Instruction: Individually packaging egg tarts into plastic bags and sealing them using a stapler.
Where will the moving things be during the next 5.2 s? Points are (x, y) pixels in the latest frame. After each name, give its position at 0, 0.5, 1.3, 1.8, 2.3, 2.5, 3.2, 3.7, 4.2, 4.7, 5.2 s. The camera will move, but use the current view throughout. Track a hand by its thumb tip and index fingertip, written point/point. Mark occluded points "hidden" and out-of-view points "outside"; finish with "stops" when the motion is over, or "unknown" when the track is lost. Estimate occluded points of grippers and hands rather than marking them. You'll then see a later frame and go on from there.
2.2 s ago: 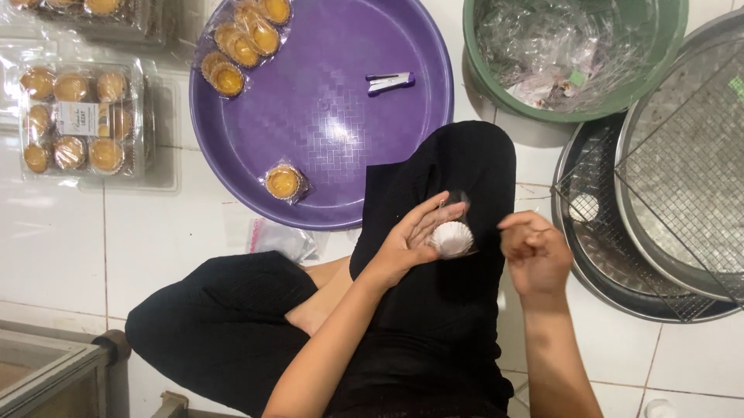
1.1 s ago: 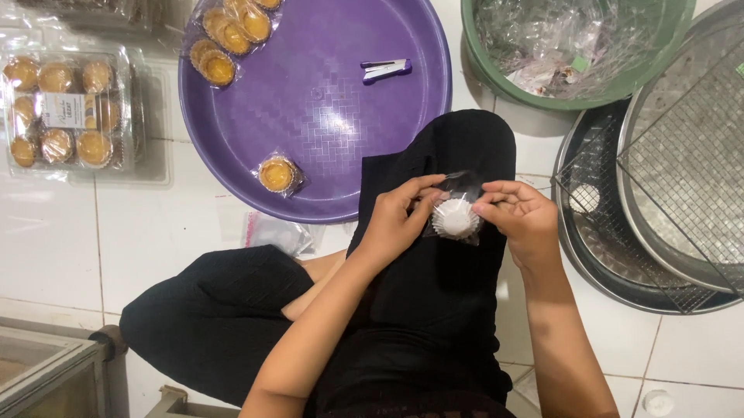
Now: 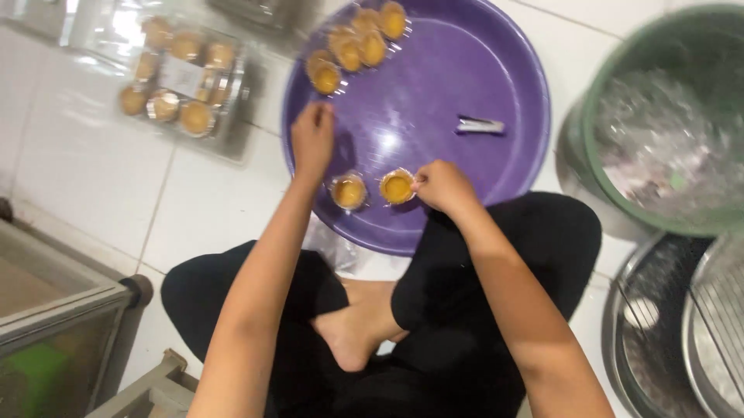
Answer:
bagged egg tart: (398, 187) (382, 197) (390, 201) stops
bagged egg tart: (325, 78) (316, 61) (520, 321) (519, 341) (532, 299) (524, 301) (525, 304) (525, 297) (522, 291) (531, 290) (539, 285)
bagged egg tart: (319, 63) hidden hidden (515, 366) (509, 349) stops
left hand: (329, 106)/(331, 108) (326, 75)/(320, 79) (515, 305)/(520, 302) (518, 322)/(521, 322) (534, 260)/(540, 259) (530, 265)/(541, 261) (523, 272)/(538, 271) (501, 260)/(517, 247) (510, 269)/(519, 265) (523, 270)/(531, 262) (509, 279)/(531, 271)
right hand: (415, 187)/(417, 187) (381, 181)/(396, 141) (499, 319)/(529, 306) (537, 330)/(536, 328) (575, 282)/(604, 274) (543, 274)/(545, 266) (538, 265)/(534, 266) (687, 285)/(689, 309) (559, 289)/(563, 282) (557, 286)/(564, 272) (559, 288)/(558, 283)

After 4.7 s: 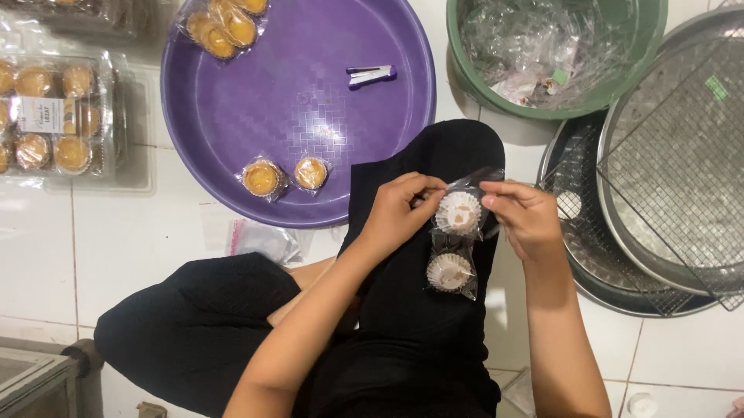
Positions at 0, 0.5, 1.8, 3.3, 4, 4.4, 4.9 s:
bagged egg tart: (459, 212) (462, 205) (468, 190) stops
bagged egg tart: (449, 272) (449, 272) (445, 272) (452, 261) (451, 250) (445, 253) (302, 174)
left hand: (441, 194)/(446, 185) (430, 207)/(448, 193) (426, 246)/(438, 249) (440, 247)/(441, 235) (430, 241)/(435, 243) (422, 252)/(426, 246) (290, 173)/(291, 184)
right hand: (483, 202)/(485, 187) (481, 202)/(477, 197) (463, 227)/(468, 239) (472, 256)/(478, 240) (477, 246)/(473, 255) (465, 258)/(462, 249) (384, 191)/(377, 180)

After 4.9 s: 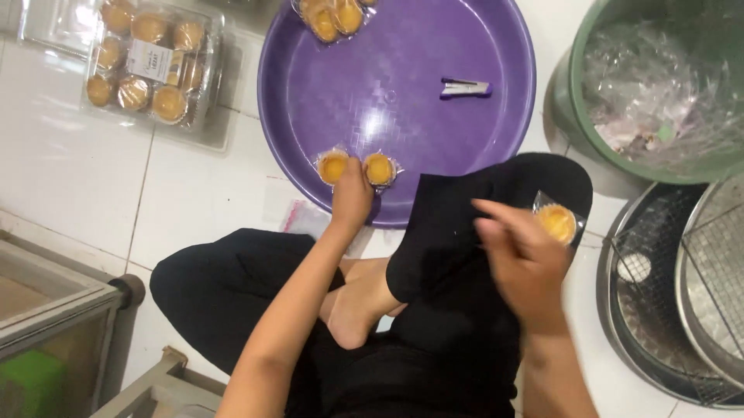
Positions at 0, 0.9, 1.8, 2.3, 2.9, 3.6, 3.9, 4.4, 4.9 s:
bagged egg tart: (556, 223) (552, 221) (326, 160) stops
bagged egg tart: hidden hidden hidden outside (415, 180) (491, 260) (496, 274) (500, 296) (520, 265)
bagged egg tart: hidden hidden hidden hidden hidden (494, 265) (499, 277) (534, 307) (495, 315)
bagged egg tart: hidden hidden hidden hidden hidden (544, 347) (477, 337) (469, 340) (469, 340)
left hand: (365, 166)/(363, 176) (547, 212)/(525, 216) (259, 199)/(267, 201) (256, 194)/(266, 197) (439, 218)/(399, 166) (511, 283)/(495, 216) (500, 275)/(519, 258) (517, 269)/(520, 272) (533, 235)/(542, 241)
right hand: (484, 216)/(479, 202) (619, 151)/(623, 120) (342, 7)/outside outside (422, 200)/(419, 205) (528, 321)/(565, 318) (449, 350)/(495, 316) (515, 316)/(558, 296) (538, 294)/(547, 285)

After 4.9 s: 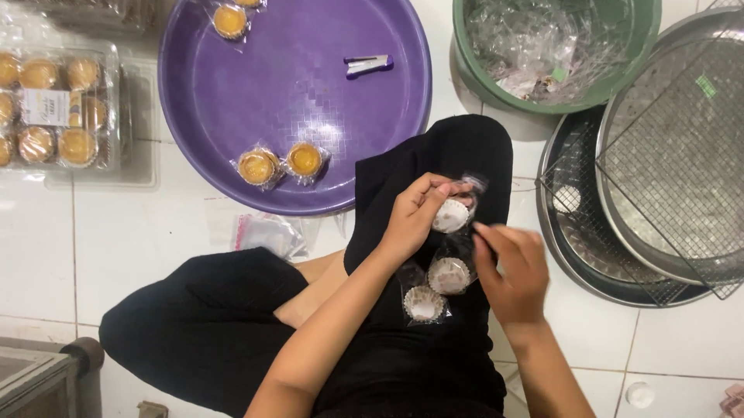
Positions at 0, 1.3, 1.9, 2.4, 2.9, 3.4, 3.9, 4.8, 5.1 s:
bagged egg tart: (450, 215) (459, 198) (460, 197) (472, 194) (468, 192) (473, 173) stops
left hand: (454, 184)/(465, 189) (454, 206)/(447, 162) (446, 177)/(445, 171) (453, 181)/(461, 169) (449, 197)/(459, 181) (459, 253)/(437, 240) (448, 239)/(447, 238) (441, 233)/(450, 244) (440, 230)/(447, 239)
right hand: (473, 237)/(477, 226) (524, 200)/(518, 173) (491, 183)/(488, 177) (491, 182)/(493, 180) (484, 194)/(484, 185) (474, 247)/(485, 219) (470, 235)/(470, 238) (456, 222)/(456, 233) (452, 232)/(454, 229)

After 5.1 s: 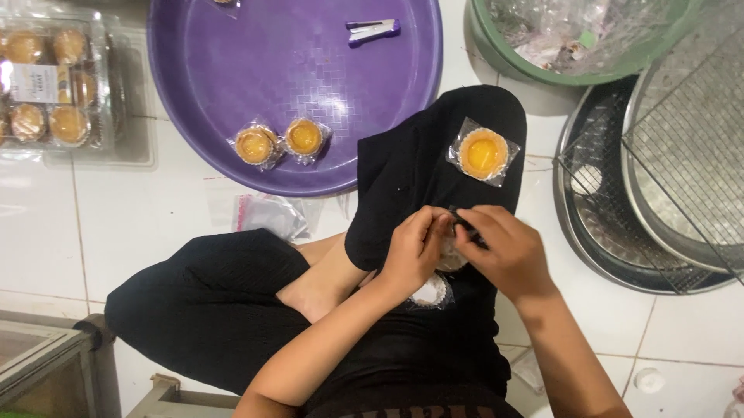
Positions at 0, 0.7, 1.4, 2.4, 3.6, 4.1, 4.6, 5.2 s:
bagged egg tart: (451, 251) (456, 244) (462, 242) (467, 235) (467, 224) (499, 152) stops
left hand: (444, 216)/(452, 226) (425, 211)/(441, 207) (446, 233)/(441, 217) (448, 227)/(447, 220) (434, 222)/(454, 218) (435, 172)/(418, 183) (413, 255)/(418, 255) (444, 256)/(445, 252)
right hand: (458, 219)/(460, 216) (593, 220)/(620, 228) (482, 235)/(489, 223) (495, 226)/(496, 222) (492, 227)/(483, 219) (528, 160)/(520, 167) (465, 254)/(487, 229) (454, 259)/(458, 250)

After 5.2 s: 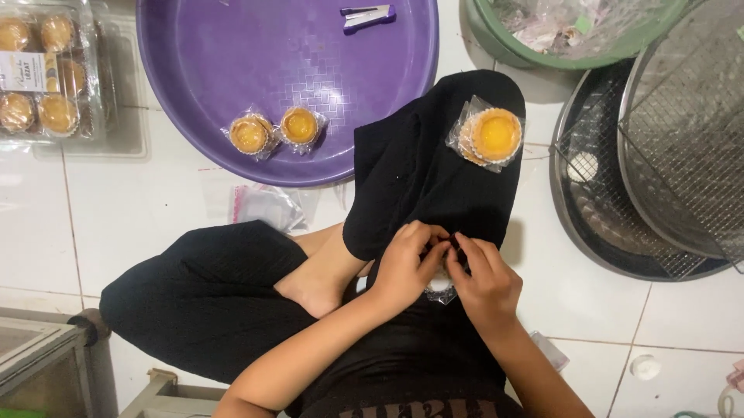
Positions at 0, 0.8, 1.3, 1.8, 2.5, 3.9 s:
bagged egg tart: (473, 138) (473, 138) (473, 138) (473, 138) (473, 138) (221, 80)
bagged egg tart: (495, 134) (495, 134) (495, 134) (495, 134) (495, 134) (223, 79)
bagged egg tart: (439, 280) (442, 279) (446, 249) (454, 242) (465, 226) (212, 72)
left hand: (445, 243)/(446, 239) (440, 241)/(444, 245) (420, 215)/(430, 215) (434, 229)/(434, 223) (440, 214)/(455, 214) (260, 93)/(232, 68)
right hand: (454, 246)/(458, 237) (452, 239)/(450, 236) (583, 213)/(604, 241) (482, 235)/(484, 231) (487, 218)/(483, 220) outside

